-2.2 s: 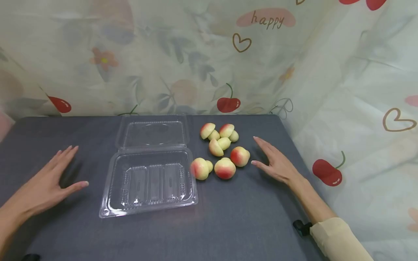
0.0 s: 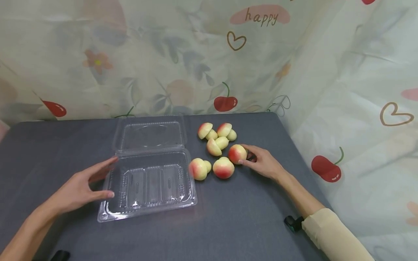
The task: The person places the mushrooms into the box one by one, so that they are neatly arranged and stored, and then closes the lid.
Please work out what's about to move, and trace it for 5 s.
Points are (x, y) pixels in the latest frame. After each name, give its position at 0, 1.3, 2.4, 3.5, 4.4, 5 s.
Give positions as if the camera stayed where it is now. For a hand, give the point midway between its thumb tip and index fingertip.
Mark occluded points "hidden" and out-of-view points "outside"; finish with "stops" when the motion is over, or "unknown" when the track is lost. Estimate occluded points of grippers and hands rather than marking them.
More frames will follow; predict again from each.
yellow toy mushroom with red-tipped cap: (238, 154) (239, 148) (215, 150) (185, 156) (162, 165) (146, 175)
right hand: (238, 153) (238, 147) (218, 148) (189, 154) (167, 162) (152, 170)

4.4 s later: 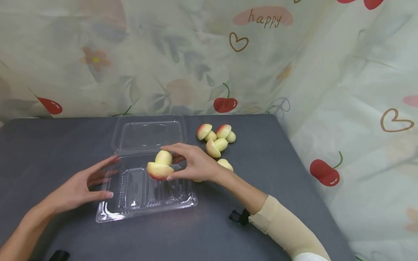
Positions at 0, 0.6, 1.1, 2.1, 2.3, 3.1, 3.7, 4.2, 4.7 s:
yellow toy mushroom with red-tipped cap: (161, 166) (145, 176) (137, 183) (127, 194) stops
right hand: (166, 163) (151, 172) (143, 178) (134, 188) (135, 189) (140, 183) (154, 169) (169, 161) (186, 156)

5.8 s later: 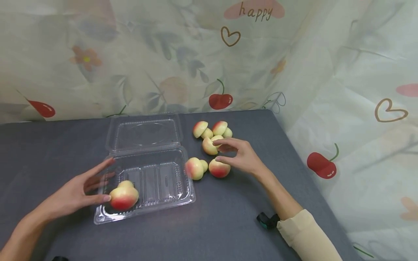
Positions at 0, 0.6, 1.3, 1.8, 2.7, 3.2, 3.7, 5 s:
yellow toy mushroom with red-tipped cap: (219, 168) (219, 168) (219, 167) (220, 168) (222, 164) (217, 159) (204, 157) (167, 170)
right hand: (215, 151) (222, 159) (219, 163) (220, 164) (222, 160) (218, 156) (206, 155) (169, 167)

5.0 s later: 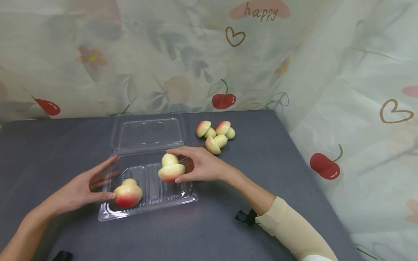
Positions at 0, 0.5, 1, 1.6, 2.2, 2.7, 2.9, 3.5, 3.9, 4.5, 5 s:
yellow toy mushroom with red-tipped cap: (171, 168) (159, 176) (155, 183) (154, 187) (153, 192) stops
right hand: (173, 165) (162, 172) (156, 179) (155, 185) (155, 186) (157, 180) (158, 175) (171, 158) (182, 151) (198, 150) (204, 156)

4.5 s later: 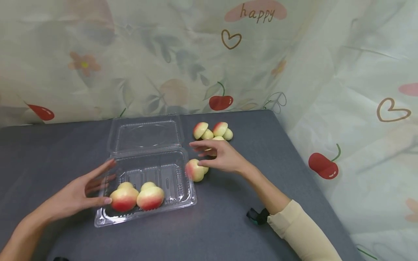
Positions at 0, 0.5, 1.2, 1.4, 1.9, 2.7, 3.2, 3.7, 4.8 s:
yellow toy mushroom with red-tipped cap: (196, 170) (196, 170) (196, 170) (198, 170) (200, 169) (204, 160) (195, 156) (179, 155) (146, 160)
right hand: (196, 153) (201, 160) (198, 168) (196, 169) (199, 167) (202, 159) (193, 155) (177, 155) (145, 159)

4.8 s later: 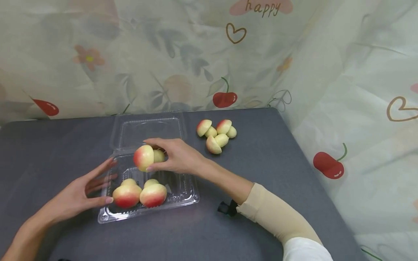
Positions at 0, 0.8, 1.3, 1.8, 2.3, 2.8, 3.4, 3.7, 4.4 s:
yellow toy mushroom with red-tipped cap: (148, 157) (132, 164) (128, 167) (128, 169) (129, 172) stops
right hand: (148, 156) (131, 163) (128, 165) (126, 170) (127, 169) (131, 166) (139, 158) (146, 155) (168, 149)

